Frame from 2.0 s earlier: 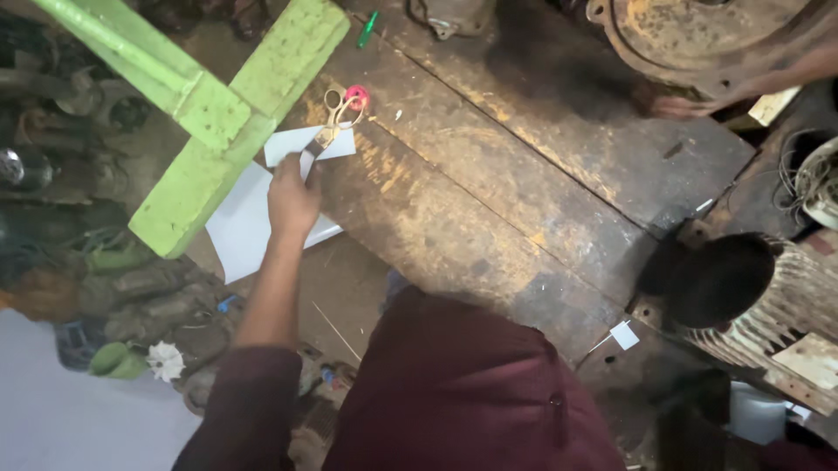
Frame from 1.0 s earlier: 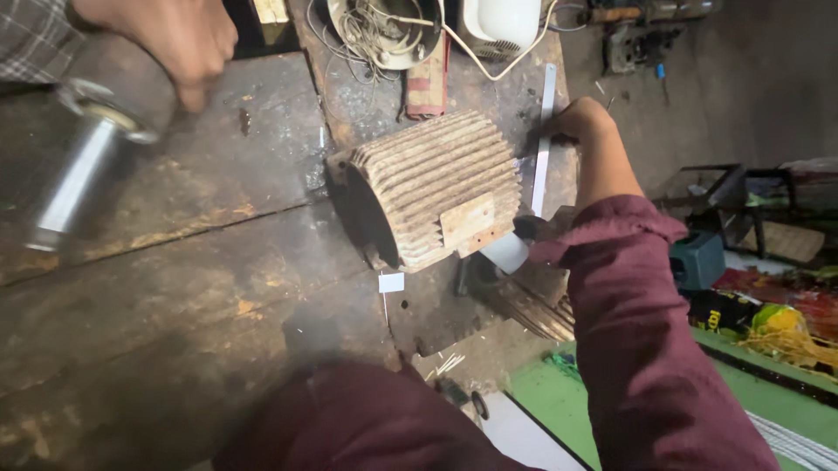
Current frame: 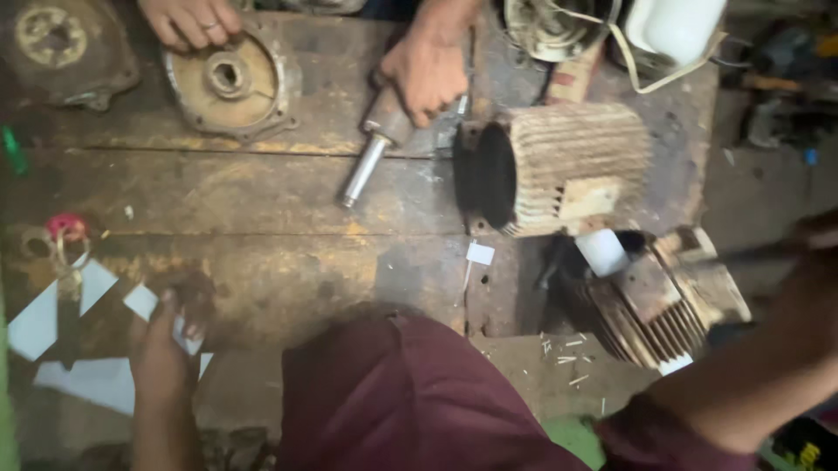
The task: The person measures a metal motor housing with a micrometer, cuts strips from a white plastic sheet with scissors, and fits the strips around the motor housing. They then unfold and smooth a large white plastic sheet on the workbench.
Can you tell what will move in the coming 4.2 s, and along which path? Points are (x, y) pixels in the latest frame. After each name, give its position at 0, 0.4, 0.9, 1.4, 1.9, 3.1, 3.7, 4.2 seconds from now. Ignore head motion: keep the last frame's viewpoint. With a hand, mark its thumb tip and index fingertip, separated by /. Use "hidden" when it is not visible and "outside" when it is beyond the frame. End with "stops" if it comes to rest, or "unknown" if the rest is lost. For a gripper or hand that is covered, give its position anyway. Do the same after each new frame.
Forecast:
steel ruler: (676, 251) (662, 326) (699, 314) hidden hidden (622, 332) hidden hidden
small white plastic strip: (162, 318) (175, 320) (134, 310) (139, 354) (132, 413) (162, 404) (163, 401) (182, 387)
small finned motor housing with white liner: (655, 298) (657, 291) (683, 272) (703, 254) (694, 252) stops
dark metal rod tool: (559, 266) (559, 266) (559, 266) (559, 266) (568, 248) (580, 254) (580, 254) (588, 254)
left hand: (162, 299)/(161, 289) (186, 294)/(192, 286) (145, 280)/(158, 269) (147, 327)/(148, 330) (150, 374)/(161, 363) (182, 373)/(189, 359) (185, 373)/(193, 359) (204, 366)/(213, 354)

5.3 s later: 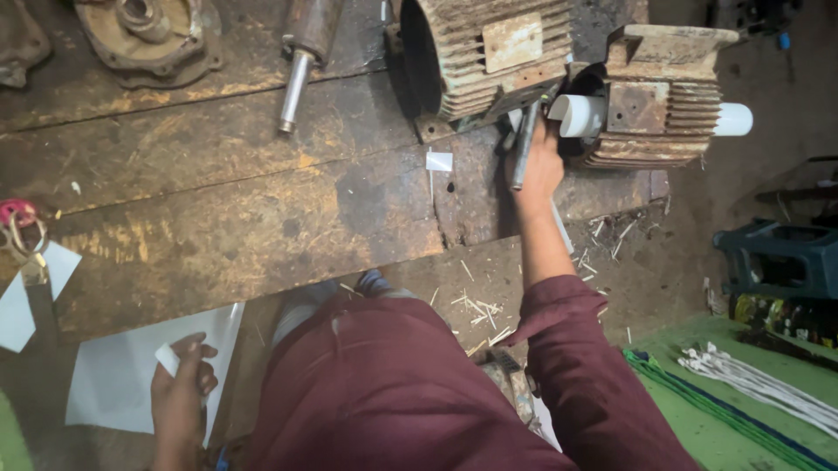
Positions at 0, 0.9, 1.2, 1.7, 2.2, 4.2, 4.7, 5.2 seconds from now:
steel ruler: (555, 216) hidden hidden (433, 181) stops
small white plastic strip: (175, 366) (286, 267) (327, 230) (298, 226) (281, 273) (167, 457) (169, 444) (209, 456)
large white plastic sheet: (147, 373) (147, 373) (147, 373) (147, 373) (147, 373) (147, 373) (172, 388) outside
short red pencil: hidden (468, 226) (369, 241) (331, 228) (363, 222) hidden hidden hidden
left hand: (195, 347)/(203, 338) (252, 246)/(265, 233) (362, 231)/(362, 217) (322, 225)/(317, 224) (299, 264)/(293, 255) (130, 455)/(152, 440) (133, 444)/(155, 430) outside/(194, 465)
right hand: (519, 131)/(541, 101) (472, 228)/(478, 210) (388, 245)/(383, 226) (374, 213)/(370, 180) (365, 229)/(364, 215) unknown

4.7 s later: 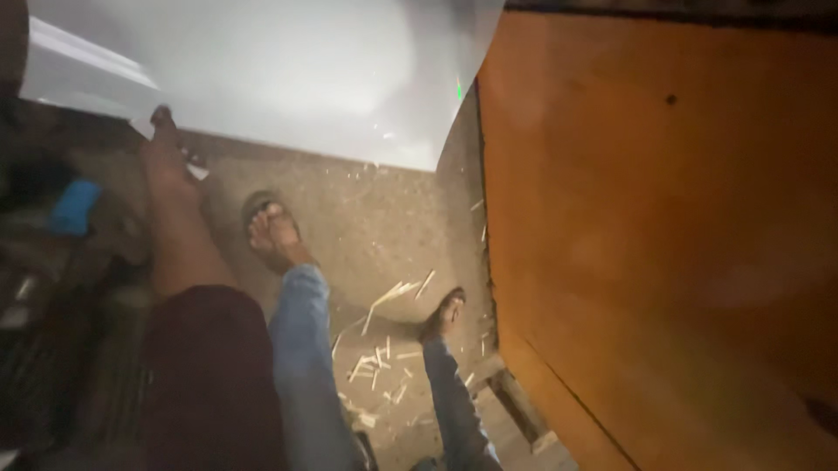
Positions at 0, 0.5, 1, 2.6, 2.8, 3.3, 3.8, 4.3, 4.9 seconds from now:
small white plastic strip: (177, 150) (443, 457) outside hidden hidden outside hidden hidden hidden
large white plastic sheet: (268, 72) (183, 284) outside outside outside outside outside outside outside
left hand: (152, 50)/(174, 72) (347, 460)/(362, 405) outside outside outside outside outside outside outside

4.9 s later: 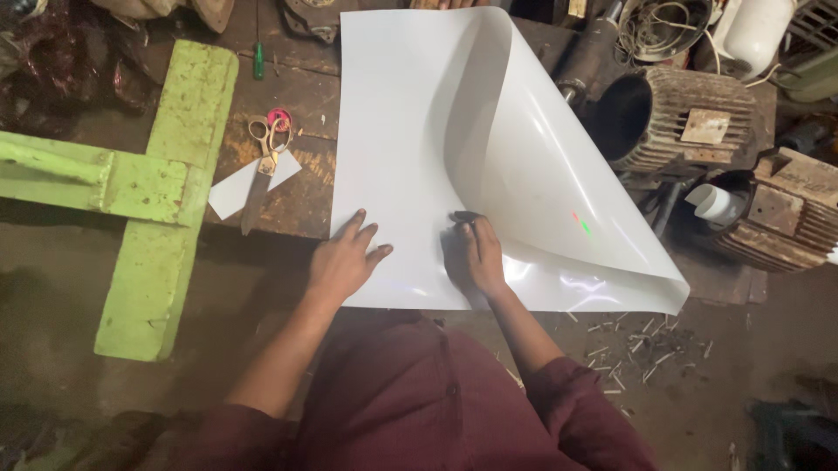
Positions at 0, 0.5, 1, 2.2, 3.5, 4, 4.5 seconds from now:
small white plastic strip: hidden (436, 232) (425, 223) (384, 189) (378, 135) (392, 70) (392, 64)
large white plastic sheet: (484, 183) (483, 192) (483, 192) (465, 201) (506, 171) stops
left hand: (386, 248)/(374, 227) (435, 231)/(432, 222) (408, 224)/(400, 220) (363, 207)/(371, 190) (377, 167)/(374, 136) (395, 99)/(387, 62) (396, 94)/(385, 59)
right hand: (465, 224)/(459, 214) (448, 229)/(446, 218) (447, 227)/(451, 226) (462, 223)/(463, 217) (444, 150)/(439, 123) (444, 183)/(438, 162) (443, 180)/(439, 160)

